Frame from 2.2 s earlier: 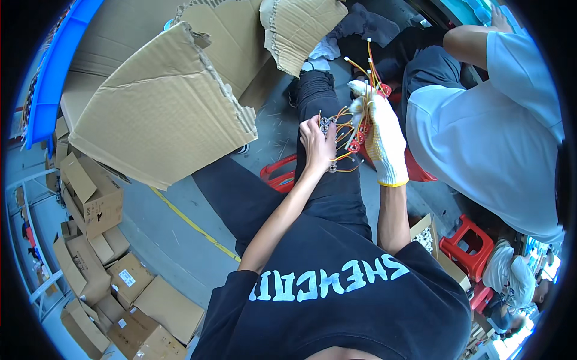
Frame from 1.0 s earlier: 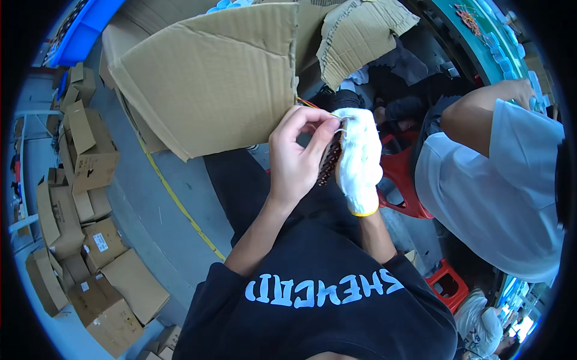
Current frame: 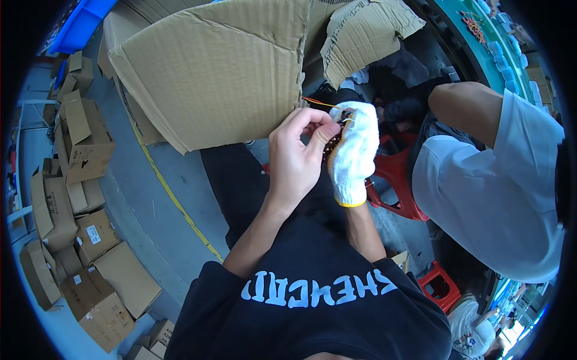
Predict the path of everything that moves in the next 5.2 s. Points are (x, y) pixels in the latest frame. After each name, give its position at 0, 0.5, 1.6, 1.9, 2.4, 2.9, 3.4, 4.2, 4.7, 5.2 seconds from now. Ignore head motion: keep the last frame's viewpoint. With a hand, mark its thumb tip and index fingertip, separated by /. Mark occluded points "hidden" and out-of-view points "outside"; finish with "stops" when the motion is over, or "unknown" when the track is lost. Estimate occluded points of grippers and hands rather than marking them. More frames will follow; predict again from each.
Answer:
strip of small round circuit boards with orange wires: (334, 142) (338, 143) (362, 133) (357, 131) (354, 134) (346, 131) (353, 127) (367, 131) (370, 122) (362, 124)
left hand: (335, 121)/(329, 124) (335, 127)/(331, 128) (307, 144)/(301, 136) (335, 141)/(330, 140) (327, 145)/(314, 139) (333, 147)/(329, 144) (318, 137)/(315, 134) (347, 173)/(337, 137) (341, 139)/(342, 130) (349, 146)/(344, 130)
right hand: (343, 123)/(341, 114) (348, 119)/(347, 109) (397, 105)/(374, 103) (379, 107)/(366, 101) (381, 104)/(354, 108) (371, 105)/(350, 108) (376, 98)/(358, 105) (394, 110)/(371, 107) (397, 105)/(373, 105) (394, 110)/(364, 105)

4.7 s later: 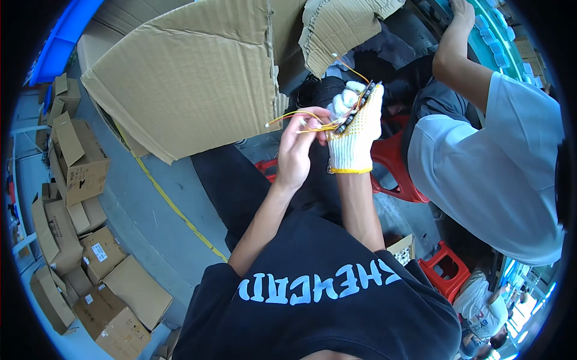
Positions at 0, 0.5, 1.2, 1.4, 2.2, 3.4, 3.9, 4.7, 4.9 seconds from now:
strip of small round circuit boards with orange wires: (355, 108) (348, 111) (343, 114) (340, 113) (343, 119) (337, 128) (332, 125) (317, 132) (294, 119)
left hand: (326, 130)/(327, 120) (336, 135)/(329, 120) (336, 126)/(330, 121) (326, 126)/(326, 124) (307, 119)/(328, 122) (317, 113)/(325, 118) (318, 114)/(326, 121) (303, 106)/(321, 114) (289, 89)/(306, 101)
right hand: (382, 88)/(356, 90) (379, 93)/(348, 92) (370, 99)/(348, 98) (360, 97)/(345, 91) (348, 125)/(349, 109) (340, 143)/(345, 114) (339, 125)/(334, 108) (333, 142)/(348, 98) (350, 142)/(362, 99)

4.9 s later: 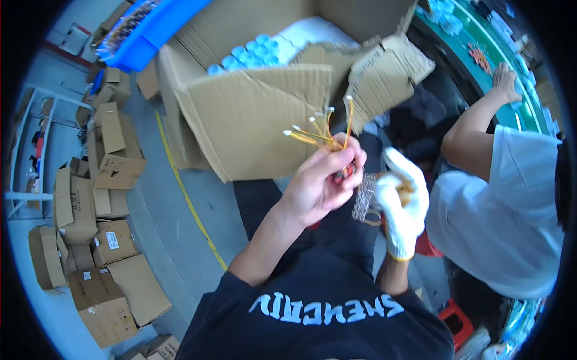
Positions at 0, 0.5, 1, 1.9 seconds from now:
strip of small round circuit boards with orange wires: (343, 166) outside hidden hidden
stack of circuit board strips with wires: (365, 198) (369, 193) (374, 194) (357, 189)
left hand: (343, 145)/(352, 155) outside outside (357, 162)/(361, 164)
right hand: (378, 190)/(392, 158) (360, 202)/(389, 180) (365, 201)/(384, 190) (362, 186)/(366, 181)

